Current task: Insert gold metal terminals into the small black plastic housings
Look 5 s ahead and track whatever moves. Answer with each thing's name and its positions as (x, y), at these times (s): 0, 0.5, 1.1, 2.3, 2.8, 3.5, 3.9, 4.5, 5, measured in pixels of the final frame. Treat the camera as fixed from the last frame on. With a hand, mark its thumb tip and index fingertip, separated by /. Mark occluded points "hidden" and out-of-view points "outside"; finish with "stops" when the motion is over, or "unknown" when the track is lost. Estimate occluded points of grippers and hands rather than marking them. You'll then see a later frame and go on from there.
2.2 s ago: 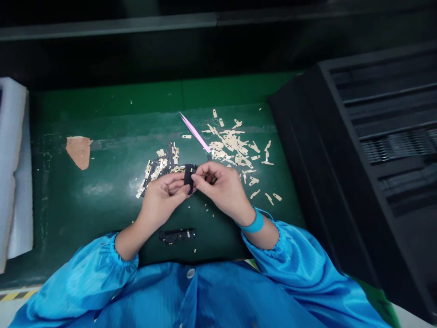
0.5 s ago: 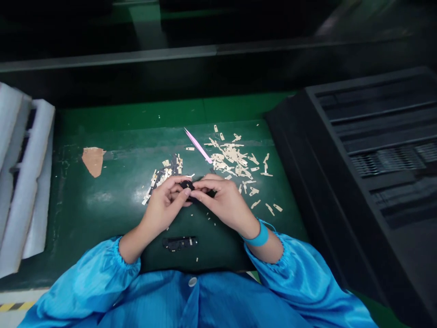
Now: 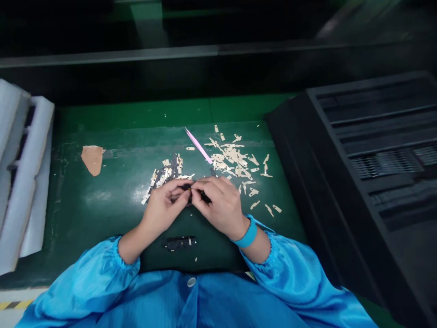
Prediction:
small black plastic housing: (193, 191) (185, 190) (189, 192) (192, 188) (186, 185) (192, 186) (191, 187) (190, 186) (187, 190)
left hand: (190, 193)/(192, 185) (189, 191)/(189, 185) (187, 195)/(190, 185) (178, 178)/(181, 178) (188, 186)/(183, 185) (188, 186)/(180, 185) (191, 187)/(182, 186) (188, 186)/(183, 181) (188, 186)/(186, 179)
right hand: (196, 189)/(191, 193) (195, 195)/(186, 195) (195, 193)/(188, 194) (191, 189)/(193, 183) (196, 188)/(188, 186) (196, 185)/(189, 181) (195, 185)/(187, 185) (194, 186)/(187, 185) (193, 183)/(193, 181)

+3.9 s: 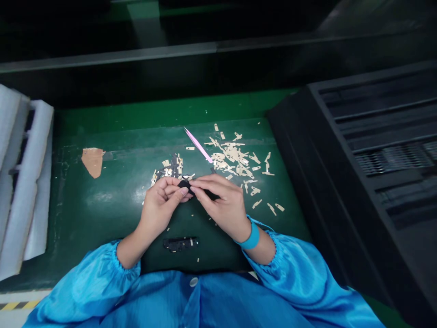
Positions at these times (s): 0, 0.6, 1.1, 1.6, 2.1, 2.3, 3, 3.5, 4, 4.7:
small black plastic housing: (191, 188) (191, 187) (188, 191) (190, 191) (188, 193) (189, 195) (187, 196) (187, 196) (188, 196) (187, 193)
left hand: (191, 188)/(182, 187) (189, 187)/(183, 182) (189, 186)/(186, 180) (187, 190)/(185, 184) (188, 187)/(187, 180) (190, 187)/(190, 179) (191, 189)/(196, 181) (192, 189)/(197, 179) (190, 189)/(195, 178) (186, 187)/(191, 176)
right hand: (196, 186)/(187, 185) (195, 187)/(187, 186) (194, 184)/(194, 182) (193, 188)/(192, 188) (196, 185)/(192, 183) (194, 184)/(192, 181) (195, 184)/(196, 185) (195, 182)/(195, 186) (195, 181)/(195, 186) (201, 179)/(199, 179)

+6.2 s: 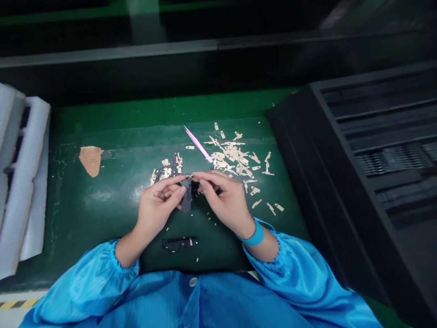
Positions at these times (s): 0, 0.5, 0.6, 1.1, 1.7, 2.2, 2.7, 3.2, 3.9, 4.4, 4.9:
small black plastic housing: (186, 195) (189, 196) (189, 196) (187, 194) (187, 185) (191, 185) stops
left hand: (186, 189)/(185, 177) (188, 191)/(183, 183) (188, 193)/(184, 184) (185, 187)/(182, 178) (184, 184)/(180, 179) (187, 195)/(191, 182) (191, 198)/(195, 182) (190, 194)/(191, 185) stops
right hand: (204, 181)/(192, 176) (194, 187)/(190, 186) (193, 188)/(191, 187) (195, 179)/(191, 189) (188, 189)/(183, 184) (195, 188)/(192, 190) (199, 192)/(198, 194) (190, 184)/(189, 178) (188, 185)/(185, 180) (192, 187)/(185, 179) (195, 187)/(185, 179)

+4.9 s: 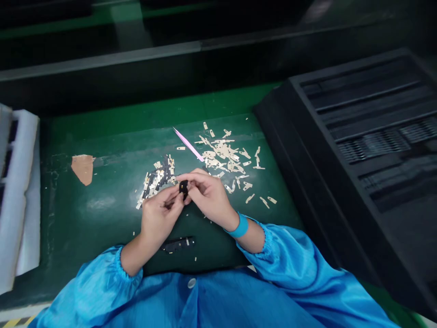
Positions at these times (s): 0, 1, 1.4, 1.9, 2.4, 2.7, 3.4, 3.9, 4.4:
right hand: (187, 187)/(176, 181) (185, 186)/(177, 183) (184, 185)/(177, 183) (188, 183)/(185, 185) (186, 186)/(185, 188) (189, 190)/(189, 190) (189, 186)/(192, 186) (182, 185)/(181, 181) (181, 185)/(183, 182)

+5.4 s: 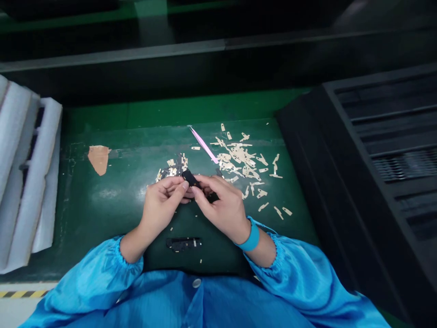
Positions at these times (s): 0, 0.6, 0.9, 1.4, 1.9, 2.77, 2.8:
small black plastic housing: (197, 185) (195, 188) (195, 189) (195, 189) (179, 233) (181, 213) (182, 209)
left hand: (191, 183)/(189, 185) (188, 181)/(188, 184) (186, 182)/(189, 187) (182, 188)/(184, 189) (175, 229)/(168, 213) (192, 212)/(187, 209) (195, 208)/(190, 207)
right hand: (197, 188)/(191, 179) (195, 191)/(187, 185) (195, 192)/(188, 187) (193, 193)/(187, 186) (192, 239)/(192, 234) (221, 176)/(225, 177) (222, 175)/(225, 177)

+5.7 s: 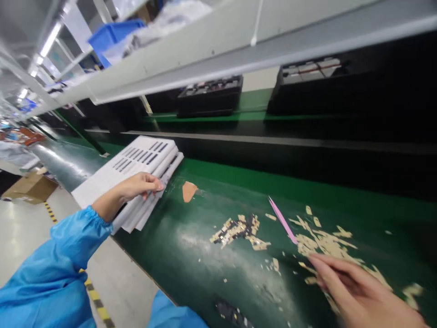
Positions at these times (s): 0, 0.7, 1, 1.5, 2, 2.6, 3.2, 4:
small black plastic housing: hidden (277, 249) (283, 246) (295, 242) (305, 255) (280, 256) (280, 255) (302, 260)
gold and black terminal strip: hidden (293, 244) (293, 243) (292, 241) (300, 245) hidden hidden (295, 233)
left hand: (164, 187)/(155, 191) (281, 246)/(280, 247) (285, 245)/(284, 256) (285, 241)/(278, 239) (292, 253)/(283, 251) (277, 249)/(280, 250) (280, 249)/(279, 250) (287, 244)/(275, 238)

